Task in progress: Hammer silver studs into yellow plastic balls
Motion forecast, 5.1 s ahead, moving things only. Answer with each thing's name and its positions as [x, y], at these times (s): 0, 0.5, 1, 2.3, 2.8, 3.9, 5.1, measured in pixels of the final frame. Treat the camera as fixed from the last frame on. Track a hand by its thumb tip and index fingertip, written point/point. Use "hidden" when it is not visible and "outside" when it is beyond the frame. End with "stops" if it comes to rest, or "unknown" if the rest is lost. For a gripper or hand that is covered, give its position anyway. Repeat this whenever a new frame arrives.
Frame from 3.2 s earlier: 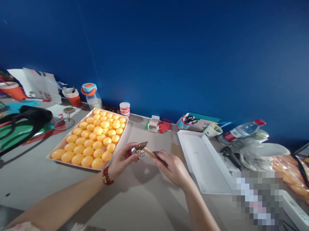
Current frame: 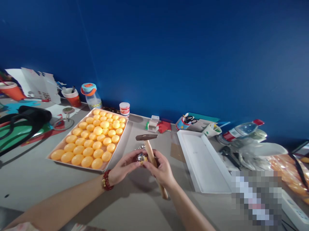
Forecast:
wooden-handled hammer: [153, 158] [150, 160] [153, 158] [159, 144] stops
left hand: [140, 162]/[146, 151] [139, 159]/[144, 151] [137, 156]/[143, 149] [140, 161]/[143, 150] [140, 161]/[143, 151] [140, 156]/[145, 149] [141, 157]/[144, 150]
right hand: [144, 162]/[144, 154] [142, 165]/[143, 156] [147, 160]/[146, 153] [163, 149]/[161, 143] stops

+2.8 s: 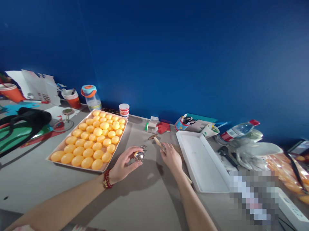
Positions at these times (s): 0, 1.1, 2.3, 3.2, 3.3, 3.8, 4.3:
wooden-handled hammer: [159, 144] [160, 146] [160, 145] [155, 153] [156, 154] [155, 159] [154, 160]
right hand: [163, 150]/[162, 144] [163, 150]/[163, 144] [162, 150]/[162, 143] [150, 155]/[148, 153] stops

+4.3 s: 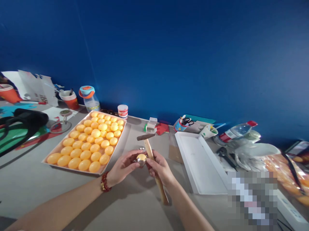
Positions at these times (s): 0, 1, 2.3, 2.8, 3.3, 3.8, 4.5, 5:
wooden-handled hammer: [153, 162] [153, 161] [159, 148] [160, 147] [161, 147] [170, 160] stops
yellow ball with silver studs: [141, 159] [140, 159] [137, 156] [138, 156] [138, 158] [134, 152] [139, 158] [139, 159]
left hand: [139, 164]/[142, 152] [137, 161]/[142, 152] [136, 157]/[141, 151] [135, 156]/[141, 149] [138, 162]/[142, 152] [134, 153]/[135, 146] [138, 162]/[141, 153] [139, 158]/[143, 154]
right hand: [147, 158]/[145, 155] [146, 159]/[143, 153] [157, 152]/[156, 148] [163, 152]/[161, 146] [164, 152]/[163, 149] [147, 153]/[143, 150] [149, 154]/[147, 156] [151, 152]/[149, 153]

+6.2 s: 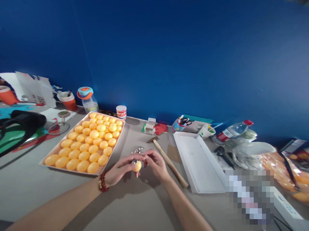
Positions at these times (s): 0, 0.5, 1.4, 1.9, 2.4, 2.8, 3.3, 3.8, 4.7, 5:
wooden-handled hammer: [168, 160] [168, 160] [168, 160] [168, 160] [168, 160] [168, 160] [168, 160] [168, 160] [162, 152] [162, 151]
yellow ball with silver studs: [137, 166] [138, 169] [138, 160] [138, 160] [138, 160] [138, 160] [138, 160] [138, 161] [135, 158] [136, 157]
silver stud: [143, 155] [144, 160] [141, 163] [141, 162] [140, 162] hidden hidden hidden hidden hidden
left hand: [136, 164]/[144, 158] [139, 172]/[146, 165] [138, 167]/[142, 153] [137, 164]/[141, 154] [137, 164]/[141, 155] [136, 164]/[141, 155] [137, 164]/[141, 155] [137, 166]/[141, 156] [136, 158]/[140, 156] [137, 160]/[140, 152]
right hand: [146, 156]/[144, 155] [145, 160]/[147, 160] [143, 164]/[144, 165] [142, 164]/[143, 164] [142, 162]/[143, 164] [142, 162]/[143, 164] [142, 162]/[143, 165] [141, 162]/[144, 165] [160, 153]/[161, 150] [165, 153]/[164, 153]

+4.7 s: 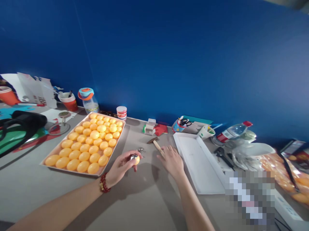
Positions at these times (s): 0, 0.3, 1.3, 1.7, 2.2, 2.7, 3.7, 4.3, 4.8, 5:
wooden-handled hammer: [162, 153] [162, 151] [149, 155] [150, 154] [150, 153] [160, 147] [162, 150] [171, 160] stops
yellow ball with silver studs: [135, 158] [136, 157] [131, 152] [132, 153] [133, 152] [135, 154] [132, 156] [139, 160] stops
left hand: [136, 158]/[141, 156] [137, 160]/[140, 152] [134, 155]/[136, 145] [135, 156]/[136, 145] [135, 156]/[137, 145] [135, 158]/[137, 149] [130, 152]/[136, 154] [137, 163]/[141, 154] [135, 160]/[141, 154] [135, 159]/[140, 154]
right hand: [160, 154]/[161, 151] [165, 153]/[164, 153] [153, 160]/[150, 158] [153, 159]/[150, 157] [154, 158]/[151, 158] [160, 150]/[161, 151] [163, 153]/[165, 152] [147, 154]/[143, 153] [150, 155]/[148, 151] [150, 155]/[148, 154]

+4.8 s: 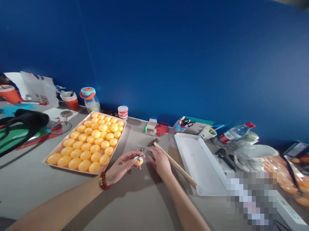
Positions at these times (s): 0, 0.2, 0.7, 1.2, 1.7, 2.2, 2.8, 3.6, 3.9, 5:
silver stud: hidden hidden [148, 154] [147, 156] [144, 161] [142, 160] [141, 160] hidden hidden hidden
right hand: [150, 155]/[149, 151] [151, 155]/[149, 155] [149, 154]/[148, 155] [150, 155]/[151, 155] [145, 160]/[146, 162] [144, 161]/[144, 163] [144, 160]/[143, 161] [143, 160]/[143, 162] [143, 159]/[143, 162] [147, 158]/[147, 159]

